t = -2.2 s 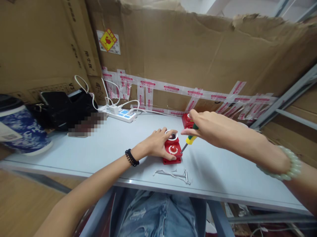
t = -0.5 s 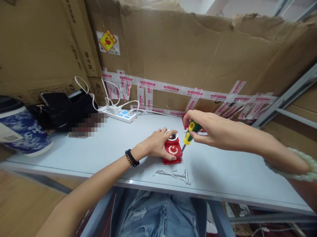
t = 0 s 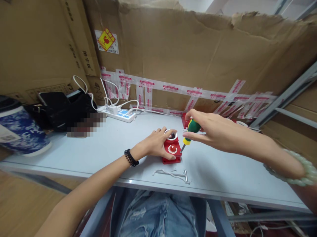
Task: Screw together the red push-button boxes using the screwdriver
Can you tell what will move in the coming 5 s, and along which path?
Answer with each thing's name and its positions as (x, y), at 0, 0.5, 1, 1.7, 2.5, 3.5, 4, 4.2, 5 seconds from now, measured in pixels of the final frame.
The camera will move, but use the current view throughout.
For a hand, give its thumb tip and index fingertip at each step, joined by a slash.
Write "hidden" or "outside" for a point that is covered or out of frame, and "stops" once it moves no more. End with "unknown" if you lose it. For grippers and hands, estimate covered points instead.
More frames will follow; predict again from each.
green and yellow screwdriver: (189, 136) (190, 135) (190, 136) (191, 136) (190, 135) (203, 130) (190, 133) (183, 131) (189, 130)
red box base: (172, 158) (172, 158) (172, 158) (172, 158) (172, 158) (175, 159) (171, 158) (167, 151) (166, 153)
white plastic ring: (171, 135) (171, 135) (171, 135) (172, 136) (172, 136) (172, 133) (168, 135) (164, 134) (165, 139)
left hand: (175, 160)/(177, 133) (175, 160)/(176, 133) (175, 160)/(177, 133) (175, 160)/(177, 133) (175, 159)/(177, 133) (186, 171)/(184, 157) (167, 144)/(175, 133) (170, 141)/(167, 131) (173, 153)/(172, 137)
right hand: (188, 131)/(190, 126) (188, 127)/(192, 125) (190, 134)/(188, 126) (191, 130)/(188, 125) (189, 132)/(189, 125) (201, 127)/(199, 117) (190, 130)/(187, 120) (184, 129)/(180, 120) (189, 125)/(188, 120)

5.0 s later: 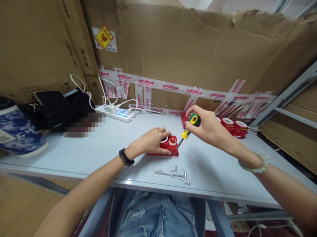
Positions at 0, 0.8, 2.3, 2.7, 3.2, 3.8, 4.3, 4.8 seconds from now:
right hand: (188, 124)/(188, 119) (190, 124)/(191, 122) (181, 131)/(187, 124) (181, 133)/(182, 127) (183, 125)/(190, 125) (184, 129)/(185, 126) (184, 126)/(187, 123) (185, 124)/(185, 122)

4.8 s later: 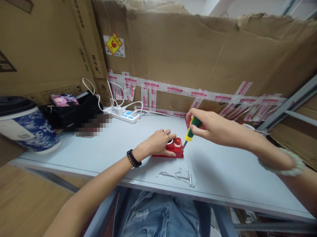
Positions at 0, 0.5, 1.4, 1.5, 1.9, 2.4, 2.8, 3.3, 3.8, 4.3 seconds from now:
green and yellow screwdriver: (191, 133) (191, 132) (192, 134) (193, 135) (193, 133) (193, 132) (195, 129) (194, 143) (201, 143) (212, 127)
left hand: (176, 155)/(174, 139) (175, 155)/(174, 139) (175, 155)/(175, 139) (175, 155)/(174, 139) (175, 155)/(175, 139) (175, 155)/(174, 139) (175, 155)/(174, 140) (179, 154)/(177, 135) (188, 170)/(182, 165) (174, 148)/(175, 136)
right hand: (191, 126)/(190, 124) (189, 127)/(192, 126) (190, 126)/(187, 122) (189, 131)/(186, 120) (192, 129)/(190, 122) (190, 130)/(190, 120) (193, 123)/(193, 115) (193, 137)/(190, 129) (199, 135)/(196, 126) (207, 115)/(211, 111)

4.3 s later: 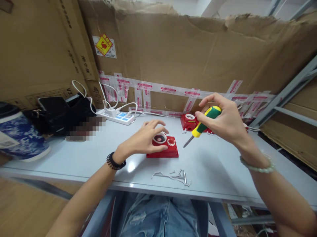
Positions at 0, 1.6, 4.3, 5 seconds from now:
green and yellow screwdriver: (202, 125) (203, 149) hidden (211, 149)
red box cover: (163, 144) (189, 127) (143, 119) (148, 121)
white plastic ring: (159, 138) (179, 122) (137, 112) (139, 115)
left hand: (168, 148)/(168, 136) (183, 124)/(177, 118) (138, 114)/(135, 116) (142, 116)/(140, 115)
right hand: (197, 114)/(201, 109) (196, 120)/(200, 132) (244, 126)/(243, 127) (192, 149)/(196, 150)

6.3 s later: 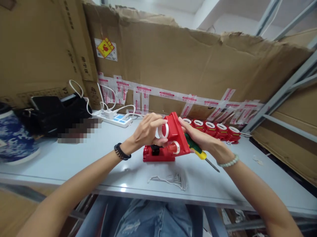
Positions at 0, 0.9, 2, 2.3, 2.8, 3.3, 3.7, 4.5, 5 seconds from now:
green and yellow screwdriver: (199, 151) (189, 131) (189, 142) (190, 142) (190, 140) (191, 143) (193, 140) stops
red box cover: (174, 134) (175, 126) (172, 138) (174, 137) (174, 138) (175, 137) (178, 137) (176, 135) (176, 135)
white plastic ring: (163, 130) (166, 124) (165, 135) (166, 135) (168, 132) (167, 135) (171, 133) (135, 125) hidden
left hand: (167, 140)/(165, 124) (164, 125)/(168, 116) (168, 129)/(164, 140) (164, 124)/(162, 139) (169, 136)/(172, 129) (165, 127)/(166, 124) (169, 143)/(172, 124) (141, 128)/(136, 126) (155, 142)/(158, 132)
right hand: (177, 119)/(171, 138) (175, 139)/(177, 115) (179, 141)/(175, 129) (179, 141)/(174, 130) (178, 143)/(178, 125) (178, 142)/(177, 129) (178, 144)/(181, 123) (182, 138)/(179, 124) (181, 140)/(178, 124)

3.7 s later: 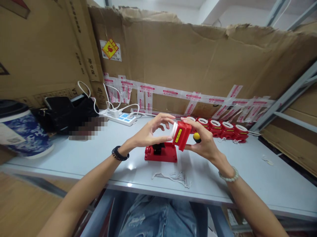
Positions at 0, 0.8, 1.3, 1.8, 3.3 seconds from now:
green and yellow screwdriver: (197, 137) (196, 137) (195, 137) (196, 136) (181, 147)
red box cover: (182, 134) (180, 132) (179, 133) (179, 132) (158, 120)
white plastic ring: (174, 130) (140, 123) hidden hidden hidden
black push-button with red center: (158, 145) (158, 145) (158, 143) (140, 130) hidden
left hand: (172, 140)/(175, 122) (145, 126)/(140, 124) (159, 140)/(162, 130) (145, 136)/(144, 131) (158, 129)/(156, 109)
right hand: (182, 141)/(184, 120) (186, 135)/(182, 121) (185, 138)/(181, 121) (185, 138)/(183, 121) (173, 157)/(171, 142)

